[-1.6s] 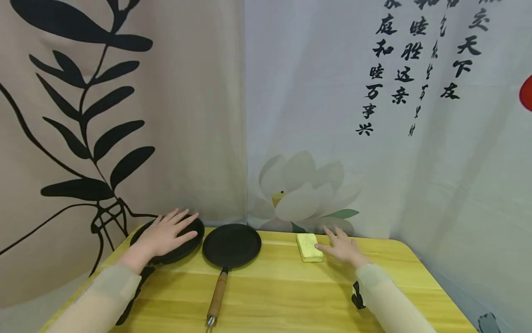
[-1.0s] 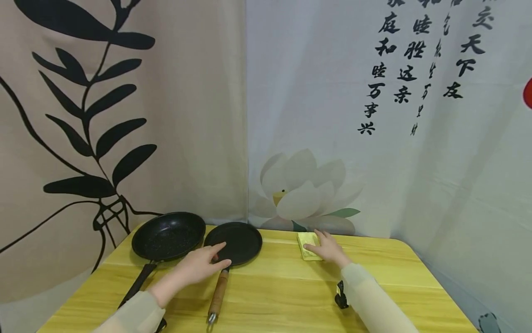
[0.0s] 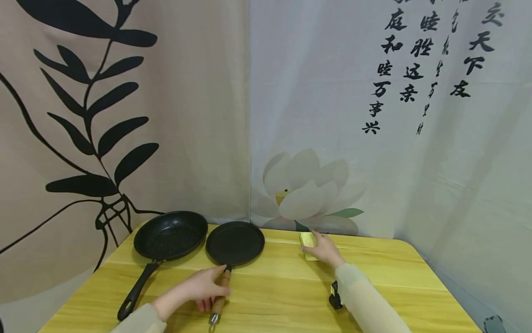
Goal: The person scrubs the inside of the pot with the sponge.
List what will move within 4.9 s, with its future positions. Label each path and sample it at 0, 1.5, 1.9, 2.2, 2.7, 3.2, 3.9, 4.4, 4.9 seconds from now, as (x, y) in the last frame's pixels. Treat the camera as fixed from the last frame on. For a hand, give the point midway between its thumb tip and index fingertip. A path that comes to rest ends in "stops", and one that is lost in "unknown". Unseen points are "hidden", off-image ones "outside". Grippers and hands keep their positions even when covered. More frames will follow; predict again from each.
small flat black pan with wooden handle: (235, 245) (237, 245) (241, 245) (246, 247) (262, 250) (270, 251) stops
yellow sponge: (310, 245) (313, 244) (311, 245) (310, 246) (311, 245) (305, 242) (295, 247) (289, 250) (287, 256)
left hand: (224, 276) (229, 278) (233, 280) (239, 281) (254, 285) (264, 287) stops
right hand: (302, 239) (305, 239) (303, 239) (302, 240) (302, 239) (297, 237) (286, 242) (280, 248) (280, 257)

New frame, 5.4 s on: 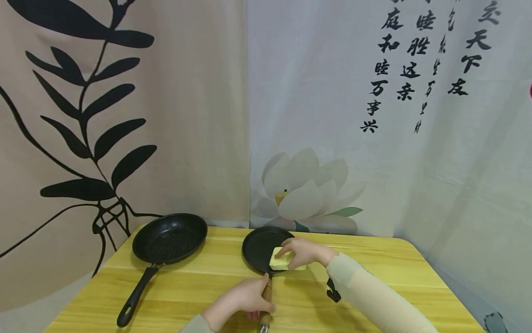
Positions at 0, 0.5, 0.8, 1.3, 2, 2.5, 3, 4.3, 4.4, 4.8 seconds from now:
yellow sponge: (286, 259) (284, 260) (281, 260) (276, 261) (268, 259) (264, 256) (261, 255) (257, 247) stops
right hand: (278, 262) (275, 263) (271, 264) (266, 265) (257, 263) (252, 261) (249, 259) (247, 250) stops

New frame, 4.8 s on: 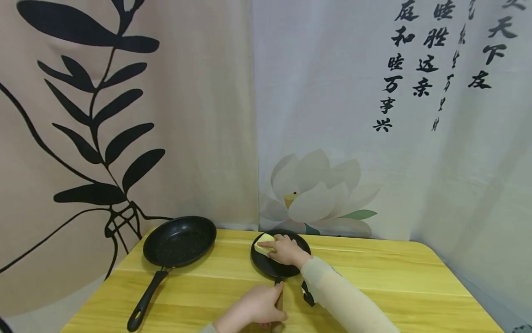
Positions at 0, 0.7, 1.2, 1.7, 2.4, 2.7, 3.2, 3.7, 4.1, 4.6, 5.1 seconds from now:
yellow sponge: (268, 247) (276, 242) (287, 243) (295, 246) (301, 248) (304, 251) (307, 256) (310, 261) (311, 265) (309, 269) (306, 270)
right hand: (257, 250) (265, 243) (275, 242) (284, 242) (291, 247) (292, 249) (295, 255) (297, 260) (297, 265) (296, 269) (293, 270)

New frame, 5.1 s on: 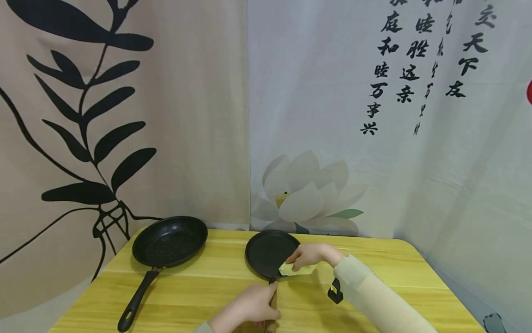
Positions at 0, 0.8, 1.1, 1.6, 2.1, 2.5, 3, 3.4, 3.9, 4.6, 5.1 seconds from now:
yellow sponge: (297, 267) (287, 265) (284, 264) (278, 264) (271, 262) (271, 262) (270, 263) (267, 260) (262, 256) (260, 250) (264, 247)
right hand: (284, 267) (275, 268) (272, 268) (267, 269) (260, 268) (259, 268) (258, 269) (255, 266) (251, 262) (249, 254) (254, 249)

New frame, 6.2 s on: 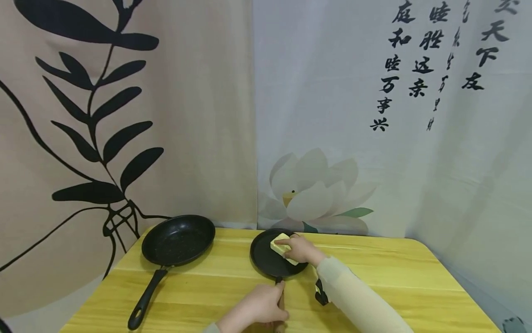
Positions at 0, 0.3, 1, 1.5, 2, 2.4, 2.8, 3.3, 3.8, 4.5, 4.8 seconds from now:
small flat black pan with wooden handle: (279, 254) (279, 255) (279, 255) (279, 255) (278, 255) (279, 256) (278, 255) (279, 255) (292, 256) (320, 255) (329, 253)
yellow sponge: (284, 248) (284, 250) (283, 254) (281, 253) (289, 240) (298, 241) (301, 242) (302, 243) (315, 242) (344, 243) (353, 242)
left hand: (282, 298) (283, 298) (282, 300) (284, 300) (282, 300) (282, 298) (283, 298) (283, 297) (297, 298) (329, 296) (338, 293)
right hand: (274, 249) (273, 252) (271, 258) (271, 253) (281, 234) (292, 234) (298, 234) (299, 236) (312, 235) (340, 235) (348, 235)

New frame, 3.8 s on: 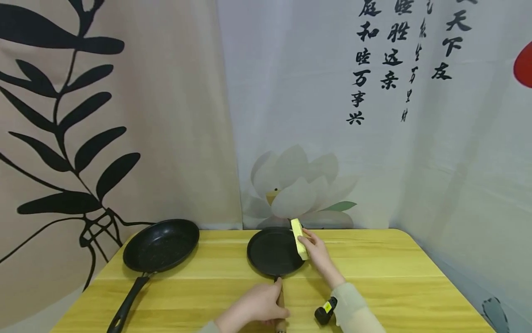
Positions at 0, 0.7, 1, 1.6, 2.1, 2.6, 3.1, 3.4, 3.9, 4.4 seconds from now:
small flat black pan with wooden handle: (276, 253) (304, 251) (313, 249) stops
yellow sponge: (299, 239) (328, 237) (336, 236) (340, 236) (340, 235) (339, 237) (339, 238) (337, 238) (335, 223) (331, 220)
left hand: (281, 295) (312, 291) (321, 288) (326, 287) (326, 287) (285, 273) (189, 267) (148, 267) (133, 279) (133, 286)
right hand: (295, 232) (323, 230) (332, 229) (337, 230) (337, 229) (336, 230) (335, 231) (333, 230) (332, 215) (327, 214)

